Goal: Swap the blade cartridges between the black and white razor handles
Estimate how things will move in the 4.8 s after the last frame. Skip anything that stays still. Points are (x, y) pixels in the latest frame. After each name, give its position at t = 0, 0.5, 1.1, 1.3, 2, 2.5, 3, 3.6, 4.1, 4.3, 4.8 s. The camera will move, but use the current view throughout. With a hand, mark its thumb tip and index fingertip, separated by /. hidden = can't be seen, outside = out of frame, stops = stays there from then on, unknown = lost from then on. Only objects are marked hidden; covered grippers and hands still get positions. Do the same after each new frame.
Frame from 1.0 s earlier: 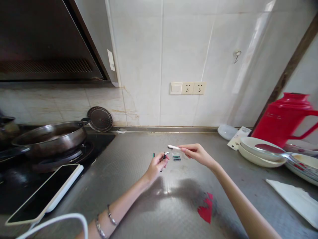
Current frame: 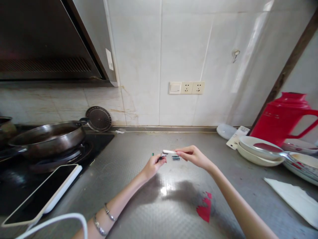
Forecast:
black and silver razor handle: (160, 159) (159, 161) (161, 160) (161, 160) (162, 162) (161, 163) (162, 164) (163, 167) (163, 166) (161, 165) (164, 166)
white toothbrush: (176, 153) (175, 158) (176, 157) (178, 154) (177, 156) (178, 156) (180, 159) (170, 176) (167, 181) (167, 185) (172, 179)
right hand: (177, 154)/(171, 154) (176, 158)/(171, 157) (177, 157)/(171, 157) (178, 155)/(173, 156) (177, 157)/(172, 156) (178, 157)/(173, 157) (177, 151)/(175, 155) (167, 168)/(165, 176) (165, 171)/(163, 178) (166, 174)/(163, 182) (170, 169)/(167, 178)

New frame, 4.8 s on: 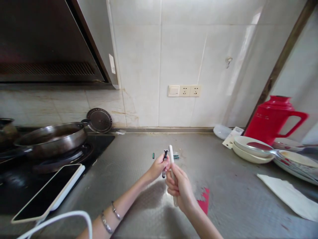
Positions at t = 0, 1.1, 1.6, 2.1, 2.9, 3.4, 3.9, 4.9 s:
black and silver razor handle: (165, 163) (167, 166) (167, 165) (165, 165) (163, 162) (161, 165) (162, 166) (159, 149)
white toothbrush: (173, 174) (176, 180) (175, 176) (171, 183) (188, 181) (179, 171) (178, 168) (174, 157)
left hand: (171, 159)/(169, 161) (174, 163)/(172, 166) (173, 161)/(171, 164) (172, 163)/(170, 164) (171, 165)/(168, 170) (171, 168)/(162, 173) (171, 168)/(161, 172) (167, 150)/(159, 153)
right hand: (171, 165)/(169, 173) (175, 169)/(172, 177) (173, 169)/(171, 178) (170, 171)/(167, 179) (184, 178)/(178, 182) (181, 177)/(172, 169) (177, 173)/(168, 169) unknown

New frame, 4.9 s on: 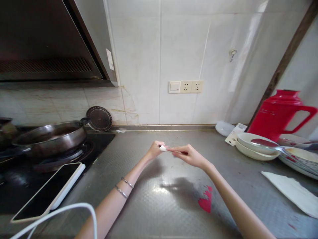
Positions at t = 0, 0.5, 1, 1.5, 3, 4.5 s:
black and silver razor handle: (160, 146) (160, 147) (161, 148) (159, 145) (165, 141) (166, 143)
white toothbrush: (176, 155) (174, 151) (177, 150) (175, 151) (174, 132) (173, 133)
left hand: (168, 148)/(160, 150) (168, 149)/(160, 152) (168, 148)/(160, 151) (167, 145)/(159, 149) (167, 138)/(168, 139) (167, 139)/(167, 140)

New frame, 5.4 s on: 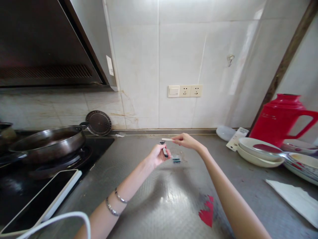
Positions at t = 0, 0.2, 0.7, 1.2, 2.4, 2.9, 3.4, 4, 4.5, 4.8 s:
black and silver razor handle: (164, 149) (165, 149) (164, 150) (164, 150) (157, 140) (156, 140) (157, 142) (160, 144) stops
white toothbrush: (174, 139) (174, 139) (173, 140) (173, 140) (175, 148) (172, 169) stops
left hand: (166, 146)/(166, 147) (166, 146)/(166, 147) (166, 146)/(166, 147) (166, 146)/(166, 147) (162, 134)/(161, 136) (160, 135)/(161, 137) (161, 137)/(162, 138) (164, 139)/(164, 141) stops
right hand: (173, 141)/(170, 142) (173, 142)/(169, 142) (172, 142)/(169, 142) (173, 142)/(170, 142) (171, 144)/(172, 149) (170, 162)/(170, 163) (172, 157)/(174, 160) (177, 159)/(175, 158) stops

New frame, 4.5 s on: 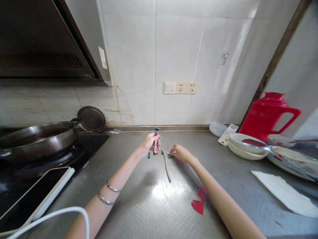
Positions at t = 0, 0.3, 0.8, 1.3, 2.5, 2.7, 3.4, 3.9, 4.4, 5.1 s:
black and silver razor handle: (156, 141) (156, 142) (156, 142) (156, 143) (153, 138) (151, 136) (151, 136) (151, 134) (160, 136) (163, 138)
green and black blade cartridge: (170, 155) (170, 154) (170, 154) (170, 154) (164, 134) (163, 131) (162, 130) (163, 127) (166, 124) (163, 125)
left hand: (160, 136)/(160, 138) (160, 136)/(160, 138) (160, 137)/(160, 139) (161, 137)/(160, 139) (162, 133)/(159, 135) (160, 131)/(157, 133) (161, 130)/(157, 133) (157, 130)/(157, 130) (167, 137)/(165, 134) (170, 141)/(165, 138)
right hand: (172, 154)/(170, 154) (172, 154)/(170, 155) (172, 154)/(171, 156) (172, 153)/(171, 156) (167, 134)/(163, 135) (169, 133)/(164, 131) (166, 132)/(161, 131) (169, 129)/(166, 128) stops

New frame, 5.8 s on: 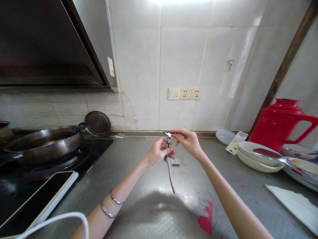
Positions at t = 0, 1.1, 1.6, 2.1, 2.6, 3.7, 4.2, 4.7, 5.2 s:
black and silver razor handle: (167, 146) (169, 147) (169, 148) (168, 147) (160, 141) (162, 142) (160, 164) (160, 167) (160, 169)
green and black blade cartridge: (167, 133) (168, 133) (169, 134) (168, 133) (156, 129) (159, 129) (156, 154) (157, 157) (157, 157)
left hand: (175, 149)/(170, 145) (176, 149)/(171, 146) (177, 149)/(172, 146) (176, 148)/(171, 146) (167, 140)/(163, 138) (160, 135)/(161, 145) (150, 154)/(147, 155) (146, 163)/(146, 159) (150, 168)/(151, 159)
right hand: (173, 135)/(170, 132) (173, 136)/(172, 133) (174, 137)/(172, 134) (174, 137)/(171, 133) (172, 137)/(170, 137) (162, 151)/(164, 157) (164, 170)/(164, 172) (160, 173)/(162, 172) (165, 163)/(168, 166)

